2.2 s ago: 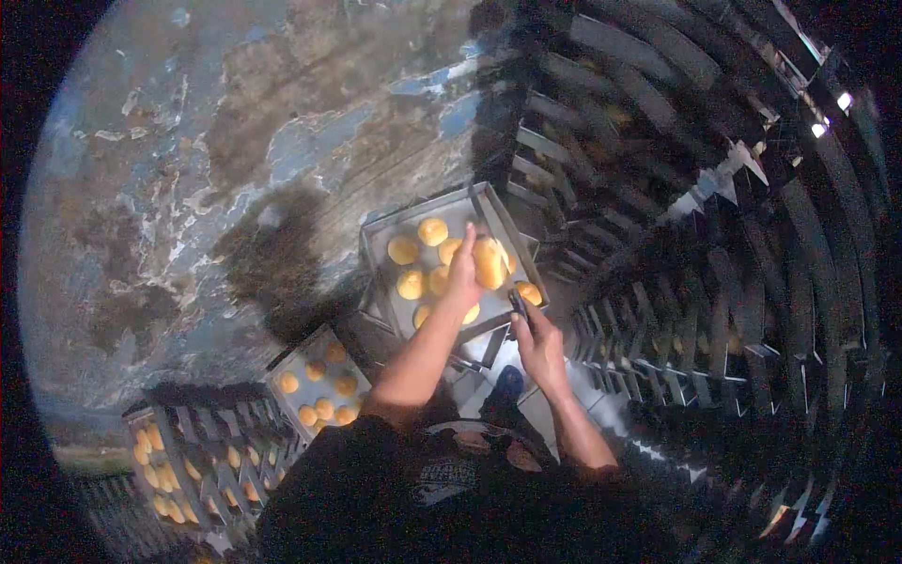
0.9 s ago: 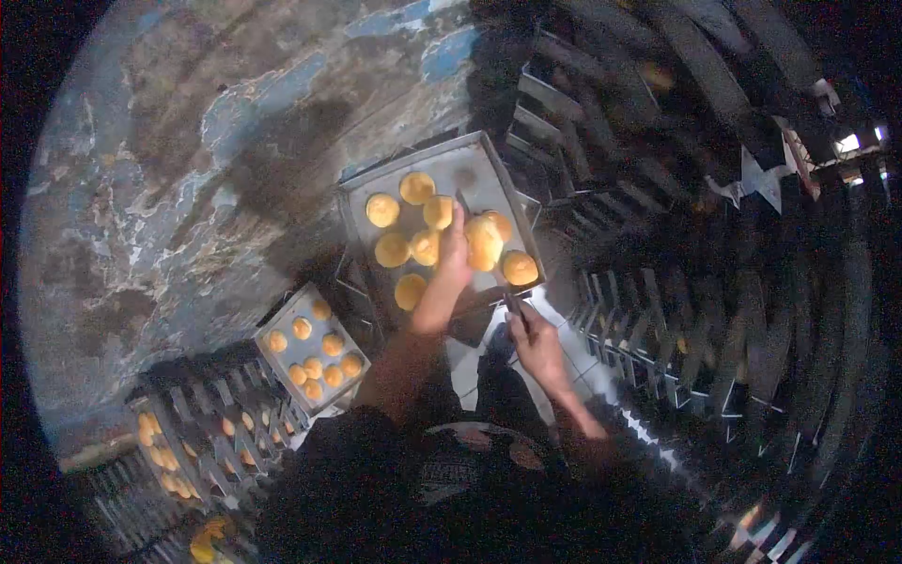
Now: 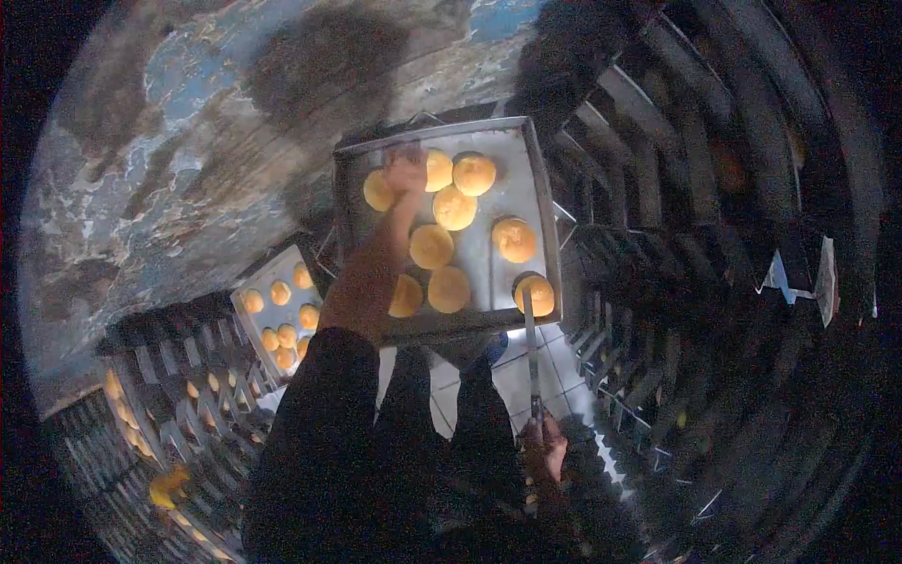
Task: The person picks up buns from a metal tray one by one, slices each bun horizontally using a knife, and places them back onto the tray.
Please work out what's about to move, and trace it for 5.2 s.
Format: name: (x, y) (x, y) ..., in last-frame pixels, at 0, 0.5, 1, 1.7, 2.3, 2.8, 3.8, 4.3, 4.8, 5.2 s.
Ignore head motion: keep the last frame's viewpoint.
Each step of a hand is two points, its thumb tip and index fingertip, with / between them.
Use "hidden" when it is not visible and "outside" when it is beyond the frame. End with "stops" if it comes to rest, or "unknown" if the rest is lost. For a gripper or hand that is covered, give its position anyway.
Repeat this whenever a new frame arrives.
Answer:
long knife with black handle: (533, 364) (523, 354) (454, 351) (339, 405) (410, 437) (448, 429) (452, 447) (471, 410) (494, 359) (510, 358)
round golden bun: (434, 171) (425, 179) (376, 265) (303, 299) (372, 313) (429, 311) (421, 324) (454, 311) (484, 282) (472, 229)
left hand: (432, 151)/(412, 151) (440, 189)/(415, 171) (370, 268)/(369, 254) (238, 279)/(278, 283) (277, 289)/(336, 292) (356, 292)/(399, 285) (404, 338)/(421, 309) (443, 312)/(452, 299) (462, 254)/(483, 262) (448, 194)/(473, 200)
right hand: (536, 421)/(535, 409) (521, 417)/(520, 405) (462, 429)/(460, 412) (389, 493)/(403, 454) (431, 508)/(449, 470) (463, 505)/(481, 465) (472, 507)/(478, 475) (479, 462)/(481, 439) (492, 408)/(495, 385) (523, 425)/(521, 415)

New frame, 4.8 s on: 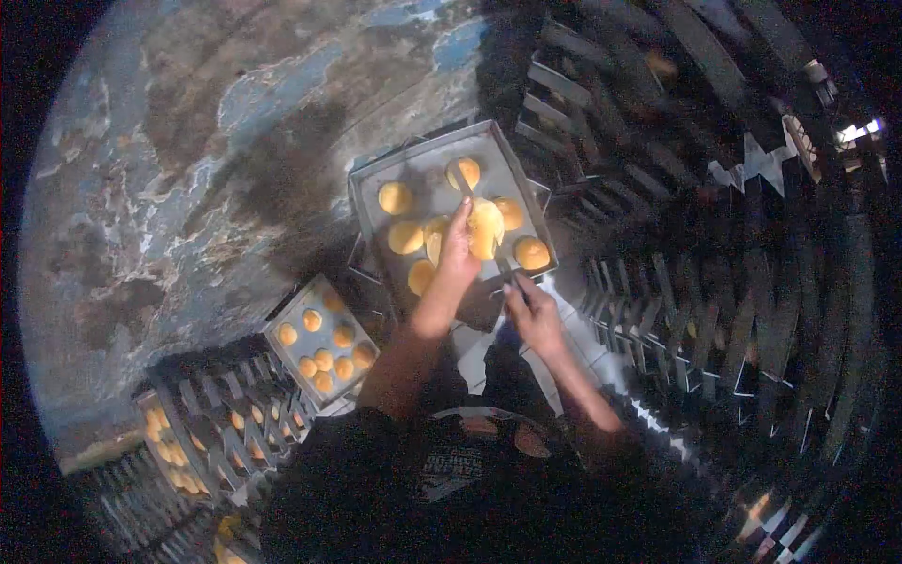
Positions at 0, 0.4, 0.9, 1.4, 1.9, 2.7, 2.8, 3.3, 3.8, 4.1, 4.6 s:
long knife with black handle: (502, 259) (523, 301) (542, 303) (522, 273) (462, 265) (472, 280) (469, 301) (498, 298) (508, 276) (507, 307) (507, 299)
round golden bun: (485, 228) (469, 206) (491, 171) stops
round golden bun: (435, 245) (435, 245) (435, 245) (438, 241) (387, 207) (434, 219) (417, 214) (451, 217) (473, 248) (452, 239) (470, 253)
left hand: (463, 197)/(478, 203) (446, 175)/(464, 178) (436, 208)/(422, 196) (434, 246)/(428, 234) (350, 190)/(371, 182) (387, 188)/(416, 186) (376, 186)/(408, 182) (413, 188)/(439, 187) (451, 207)/(459, 206) (438, 205)/(444, 204) (458, 218)/(465, 218)
right hand: (510, 296)/(508, 284) (549, 354)/(546, 349) (564, 352)/(559, 346) (540, 333)/(535, 339) (484, 341)/(488, 312) (493, 361)/(507, 322) (491, 374)/(505, 335) (513, 365)/(522, 328) (526, 348)/(533, 313) (534, 375)/(533, 343) (530, 362)/(531, 333)

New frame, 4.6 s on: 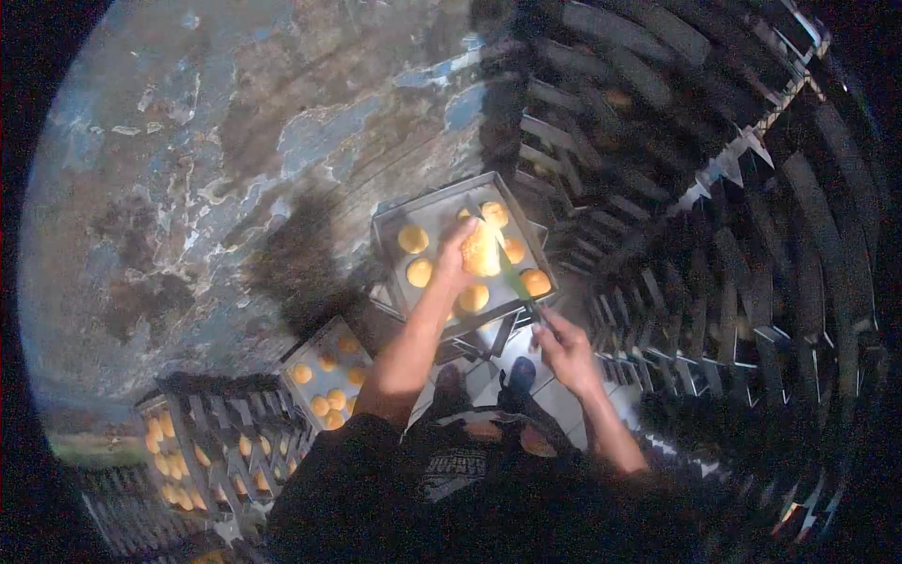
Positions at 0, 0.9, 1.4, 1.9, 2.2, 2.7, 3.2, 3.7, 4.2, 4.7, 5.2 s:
long knife with black handle: (513, 276) (512, 277) (502, 271) (485, 279) (517, 325) (519, 313) (472, 243) (461, 260) (478, 273) (484, 277) (494, 305)
round golden bun: (482, 248) (495, 255) (490, 252) (469, 257) (437, 225) stops
round golden bun: (413, 240) (413, 240) (413, 240) (413, 240) (413, 240) (419, 242) (422, 225) (420, 221) (446, 244) (454, 247) (451, 256)
left hand: (472, 219)/(478, 222) (478, 226)/(489, 229) (464, 227)/(482, 229) (439, 238)/(459, 241) (414, 221)/(413, 227) (425, 236)/(409, 237) (393, 211)/(416, 207) (387, 203)/(416, 200) (407, 216)/(431, 220) (420, 220)/(443, 222) (428, 224)/(445, 226)
right hand: (536, 326)/(534, 307) (530, 318)/(527, 303) (512, 299)/(509, 289) (501, 306)/(496, 305) (539, 366)/(538, 367) (533, 349)/(532, 351) (497, 300)/(496, 287) (502, 333)/(506, 310) (506, 338)/(511, 311) (513, 342)/(516, 314) (523, 355)/(520, 332)

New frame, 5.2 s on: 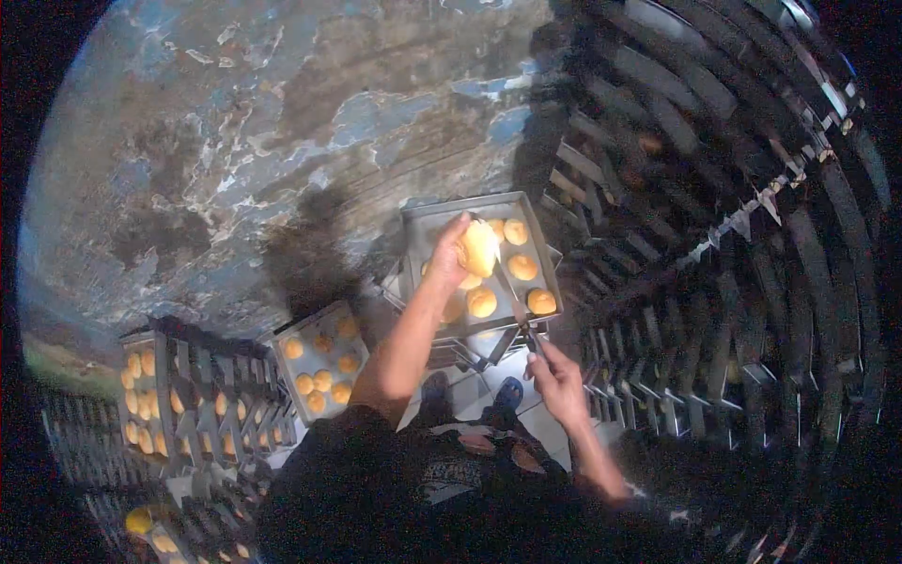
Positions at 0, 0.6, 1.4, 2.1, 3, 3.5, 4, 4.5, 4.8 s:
long knife with black handle: (513, 299) (518, 285) (496, 333) (538, 340) (519, 259) (520, 264) (524, 267) (534, 268) (536, 247)
round golden bun: (479, 250) (507, 262) (434, 236) (426, 237) stops
round golden bun: (481, 302) (481, 302) (481, 302) (483, 303) (489, 235) (492, 225) (504, 231) (505, 225) (513, 245)
left hand: (466, 215)/(479, 222) (497, 229)/(504, 233) (419, 214)/(433, 218) (487, 289)/(473, 291) (462, 212)/(484, 215) (464, 199)/(488, 208) (482, 199)/(507, 200) (482, 192)/(509, 198) (488, 203)/(513, 217)
right hand: (532, 349)/(532, 328) (529, 321)/(528, 306) (523, 379)/(519, 376) (546, 382)/(543, 385) (536, 323)/(538, 304) (529, 318)/(536, 298) (532, 313)/(544, 286) (540, 322)/(552, 294) (542, 318)/(551, 290)

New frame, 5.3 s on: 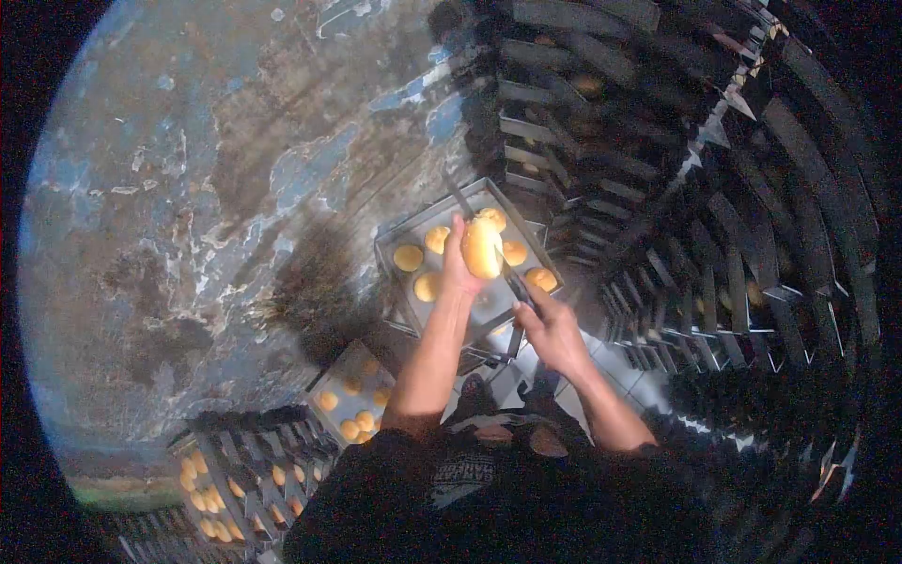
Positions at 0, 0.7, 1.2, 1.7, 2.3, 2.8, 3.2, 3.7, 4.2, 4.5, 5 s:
long knife with black handle: (502, 264) (512, 282) (519, 283) (518, 298) (573, 379) (560, 346) (539, 311) (452, 255) (470, 259) (485, 273) (495, 253)
round golden bun: (482, 248) (487, 253) (503, 261) (495, 271) (509, 292) stops
round golden bun: (460, 279) (460, 279) (460, 279) (460, 279) (460, 279) (463, 285) (478, 274) (421, 238) (442, 234) (448, 234) (476, 249)
left hand: (446, 216)/(476, 221) (459, 221)/(483, 227) (474, 229)/(496, 235) (462, 242)/(488, 244) (457, 269)/(447, 270) (466, 292)/(460, 268) (473, 272)/(470, 264) (385, 233)/(411, 222) (404, 224)/(429, 215) (417, 226)/(433, 213) (456, 234)/(454, 218)
right hand: (521, 313)/(524, 288) (530, 323)/(528, 301) (526, 307)/(521, 292) (521, 321)/(519, 312) (581, 401)/(580, 404) (574, 386)/(572, 391) (556, 356)/(553, 354) (490, 322)/(489, 297) (501, 316)/(501, 291) (511, 322)/(512, 296) (521, 305)/(515, 288)

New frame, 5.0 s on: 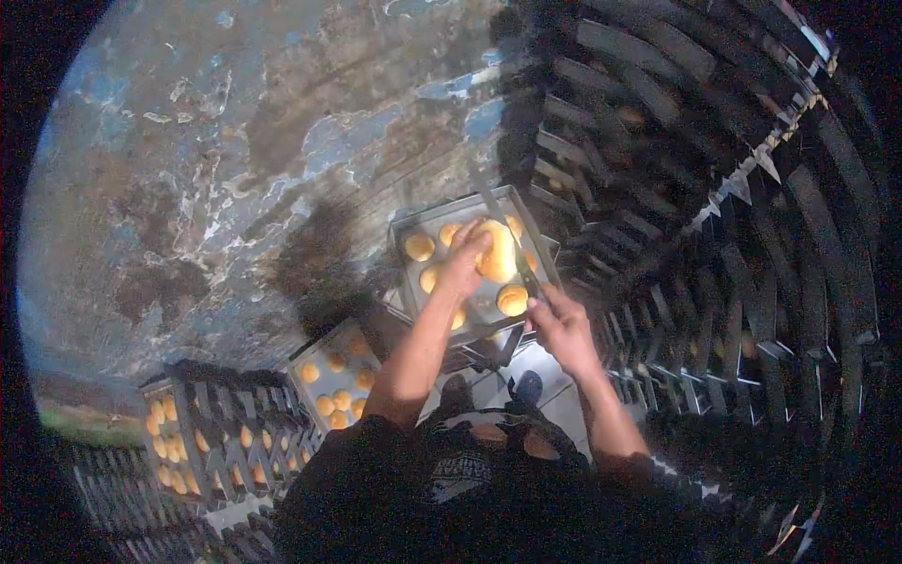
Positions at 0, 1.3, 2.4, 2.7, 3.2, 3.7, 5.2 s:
long knife with black handle: (519, 257) (510, 296) (549, 376) (556, 390) (479, 264) (489, 278) (504, 299)
round golden bun: (495, 251) (486, 262) (477, 259) (477, 259) (477, 259) (477, 259) hidden
round golden bun: (430, 279) (430, 279) (430, 279) (445, 281) (438, 242) (443, 230) (470, 264)
left hand: (482, 232)/(481, 216) (485, 240)/(484, 224) (434, 260)/(423, 259) (446, 274)/(436, 272) (409, 229)/(433, 223) (410, 213)/(435, 210) (460, 240)/(464, 235)
right hand: (534, 311)/(530, 294) (532, 339)/(526, 331) (571, 439)/(568, 436) (557, 401)/(554, 407) (503, 323)/(504, 304) (512, 339)/(517, 314) (524, 358)/(522, 338)

